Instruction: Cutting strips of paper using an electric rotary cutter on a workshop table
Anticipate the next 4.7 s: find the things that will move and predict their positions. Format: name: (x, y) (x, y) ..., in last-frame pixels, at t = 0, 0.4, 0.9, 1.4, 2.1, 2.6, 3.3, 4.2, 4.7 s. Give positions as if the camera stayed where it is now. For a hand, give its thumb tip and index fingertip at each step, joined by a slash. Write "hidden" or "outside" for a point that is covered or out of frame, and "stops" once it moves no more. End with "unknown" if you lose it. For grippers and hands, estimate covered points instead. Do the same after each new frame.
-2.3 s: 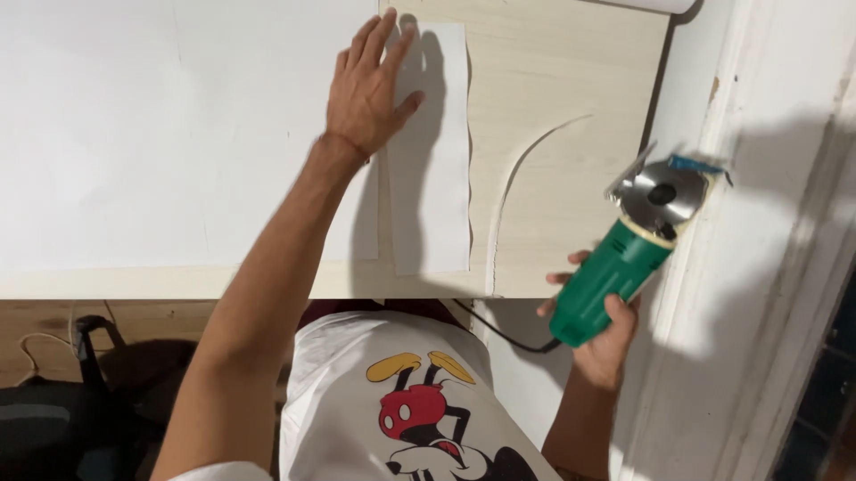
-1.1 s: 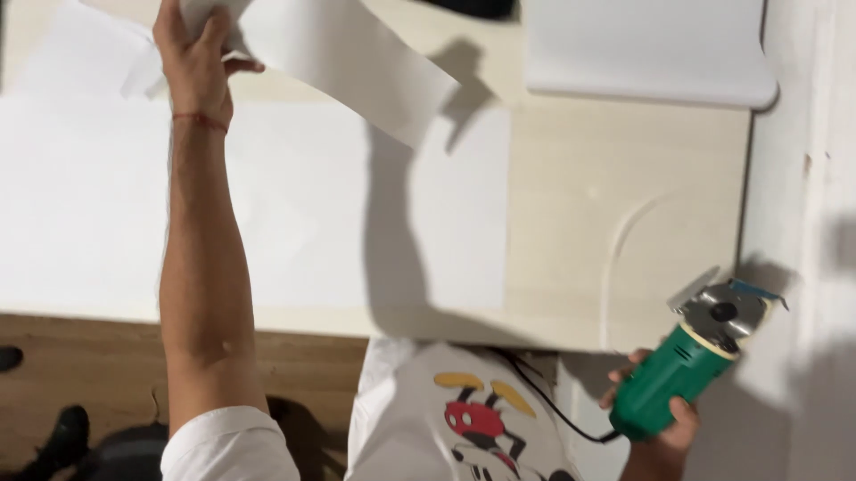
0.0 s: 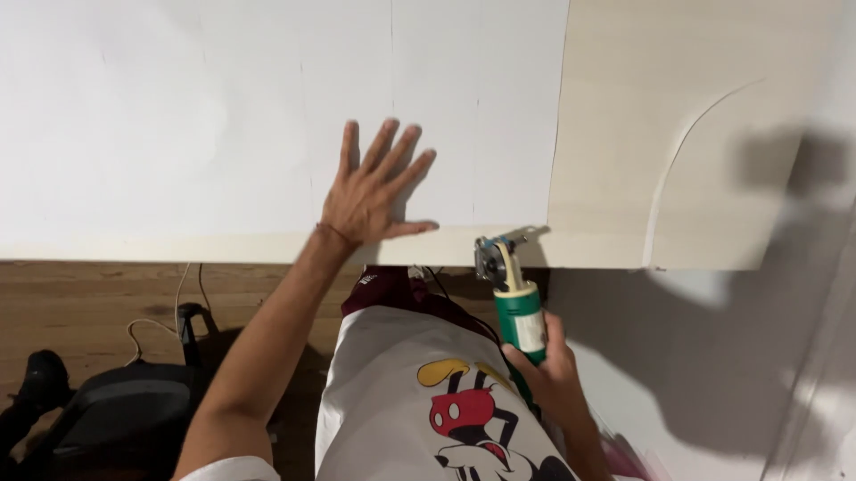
green electric rotary cutter: (515, 305) (502, 291) (502, 289) (504, 287) (504, 282) (503, 275) (503, 270) (501, 251) (502, 240)
right hand: (508, 346)/(527, 319) (489, 328)/(520, 296) (485, 323)/(518, 299) (486, 321)/(518, 300) (484, 316)/(517, 298) (482, 308)/(517, 292) (481, 302)/(516, 287) (477, 284)/(517, 267) (477, 272)/(517, 255)

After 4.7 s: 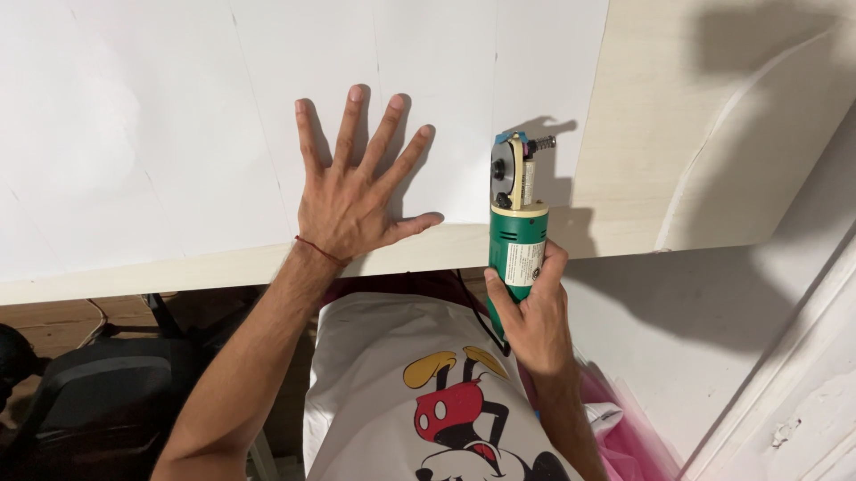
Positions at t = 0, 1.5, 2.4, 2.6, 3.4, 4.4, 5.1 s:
green electric rotary cutter: (516, 232) (524, 182) (527, 146) (528, 135) (533, 98) (542, 45) (549, 10)
right hand: (490, 274)/(531, 247) (497, 225)/(539, 202) (497, 191)/(540, 169) (496, 182)/(541, 161) (500, 148)/(544, 127) (516, 97)/(559, 75) (523, 66)/(568, 41)

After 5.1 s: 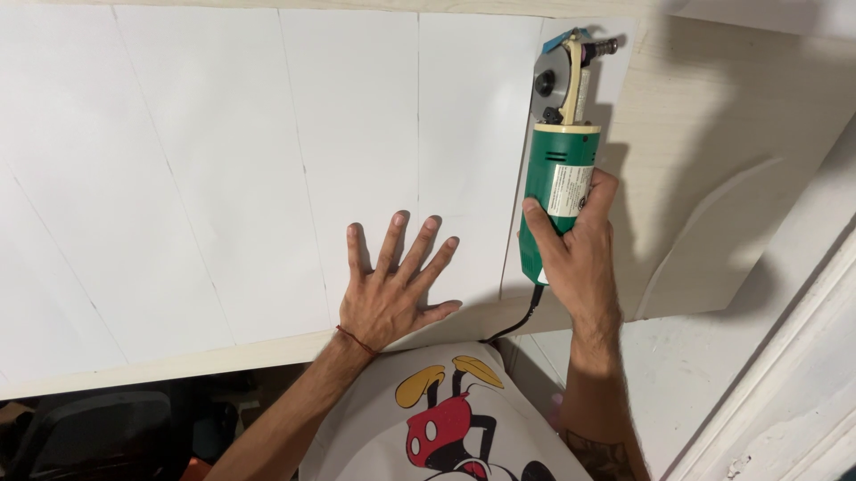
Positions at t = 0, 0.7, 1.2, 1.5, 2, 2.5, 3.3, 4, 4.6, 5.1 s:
green electric rotary cutter: (560, 156) (568, 124) (622, 113) (639, 283) (482, 351) (463, 340) (464, 336) (463, 330) (461, 323) (461, 318)
large white paper sheet: (288, 176) (288, 176) (288, 176) (237, 161) (234, 190) stops
left hand: (465, 305)/(461, 241) (464, 303)/(462, 243) (467, 300)/(464, 239) (399, 238)/(441, 205) (399, 300)/(379, 224) (399, 298)/(384, 223) (402, 294)/(384, 229) stops
right hand: (538, 200)/(574, 178) (541, 173)/(578, 151) (609, 137)/(646, 103) (611, 341)/(655, 274) (473, 391)/(495, 351) (449, 377)/(479, 342) (446, 370)/(477, 344) (443, 365)/(476, 337) (441, 359)/(475, 331) (439, 354)/(475, 325)

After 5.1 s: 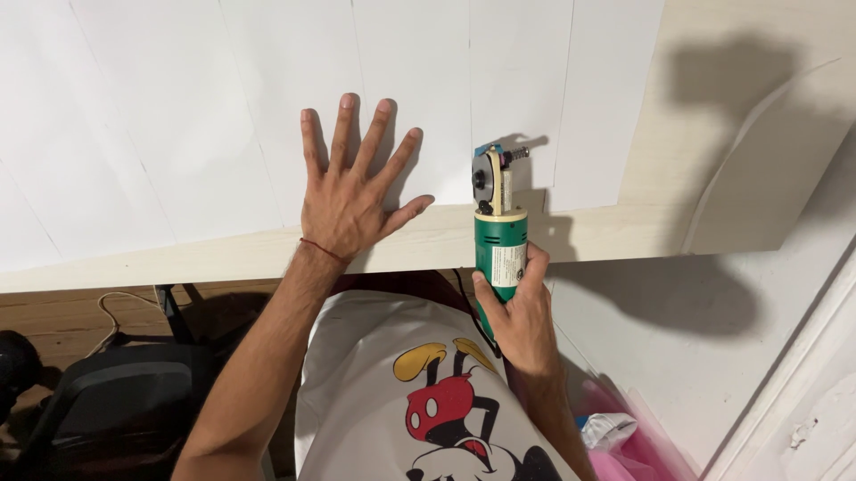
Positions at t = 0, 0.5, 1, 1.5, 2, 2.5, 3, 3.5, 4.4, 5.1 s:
green electric rotary cutter: (499, 239) (500, 230) (501, 213) (504, 199) (505, 186) (508, 169) (511, 150) (516, 136) (524, 108) (527, 83)
left hand: (438, 202)/(420, 127) (437, 202)/(420, 127) (435, 200)/(420, 128) (437, 204)/(421, 133) (439, 207)/(427, 145) (441, 208)/(431, 148) (443, 212)/(431, 151) (445, 217)/(435, 158) (450, 228)/(440, 171) (451, 233)/(443, 177)
right hand: (477, 276)/(514, 251) (477, 267)/(514, 242) (478, 251)/(515, 228) (481, 238)/(518, 214) (479, 226)/(517, 203) (481, 209)/(520, 186) (480, 193)/(521, 167) (486, 179)/(528, 156) (500, 152)/(538, 131) (506, 130)/(543, 107)

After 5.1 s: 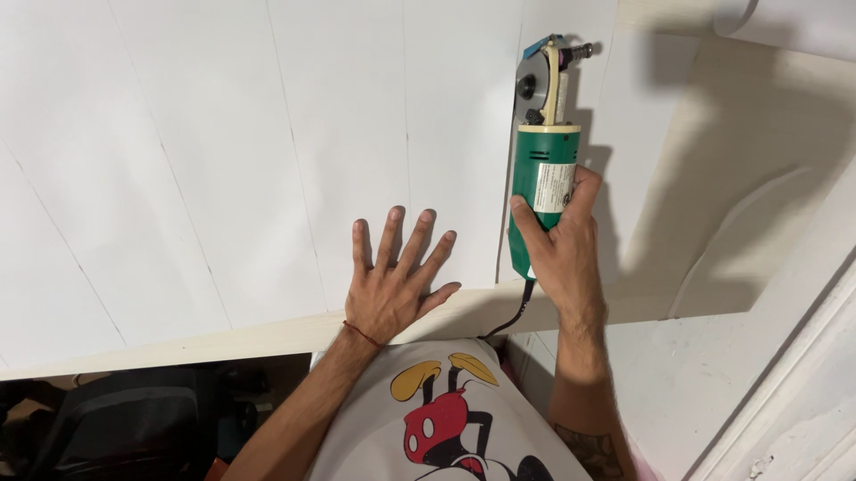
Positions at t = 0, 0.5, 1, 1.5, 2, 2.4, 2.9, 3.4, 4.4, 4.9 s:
green electric rotary cutter: (544, 156) (549, 138) (558, 119) (564, 92) (664, 158) (547, 342) (463, 352) (448, 346) (447, 342) (447, 337)
large white paper sheet: (270, 163) (270, 163) (270, 163) (270, 163) (270, 163) (270, 163) (231, 181) (225, 182) (232, 182) (232, 182)
left hand: (463, 283)/(459, 233) (463, 287)/(459, 237) (466, 287)/(462, 239) (468, 287)/(464, 238) (462, 291)/(447, 258) (386, 299)/(374, 243) (379, 283)/(360, 239) (383, 290)/(364, 241) (382, 299)/(360, 236) (383, 299)/(361, 237)
right hand: (523, 199)/(557, 178) (529, 183)/(565, 161) (530, 166)/(568, 143) (538, 133)/(576, 109) (639, 218)/(674, 163) (544, 385)/(559, 335) (451, 393)/(477, 353) (433, 384)/(464, 349) (431, 376)/(462, 348) (428, 371)/(461, 344)

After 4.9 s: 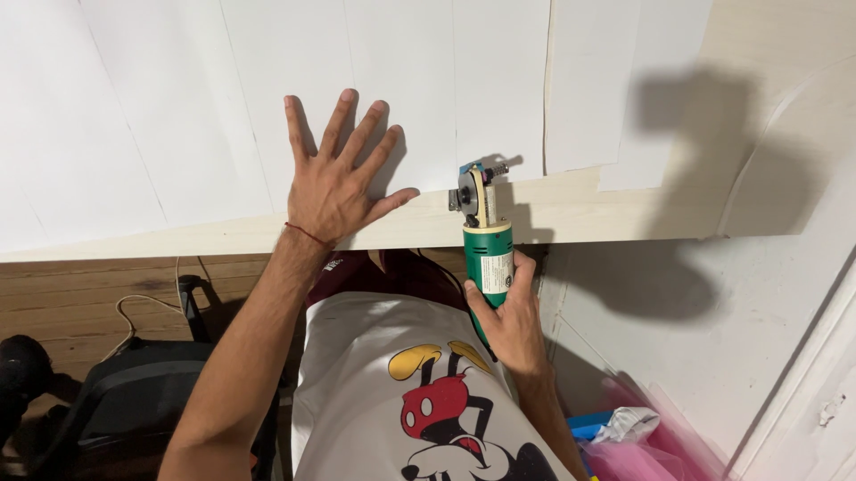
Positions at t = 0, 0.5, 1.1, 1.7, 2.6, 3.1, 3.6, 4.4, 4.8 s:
green electric rotary cutter: (487, 250) (488, 241) (488, 232) (489, 220) (492, 196) (494, 178) (494, 158) (493, 120) (494, 102)
right hand: (470, 285)/(502, 260) (470, 276)/(502, 254) (468, 265)/(502, 242) (470, 254)/(503, 230) (472, 232)/(508, 211) (473, 216)/(509, 193) (477, 195)/(509, 172) (476, 159)/(510, 137) (474, 144)/(510, 122)

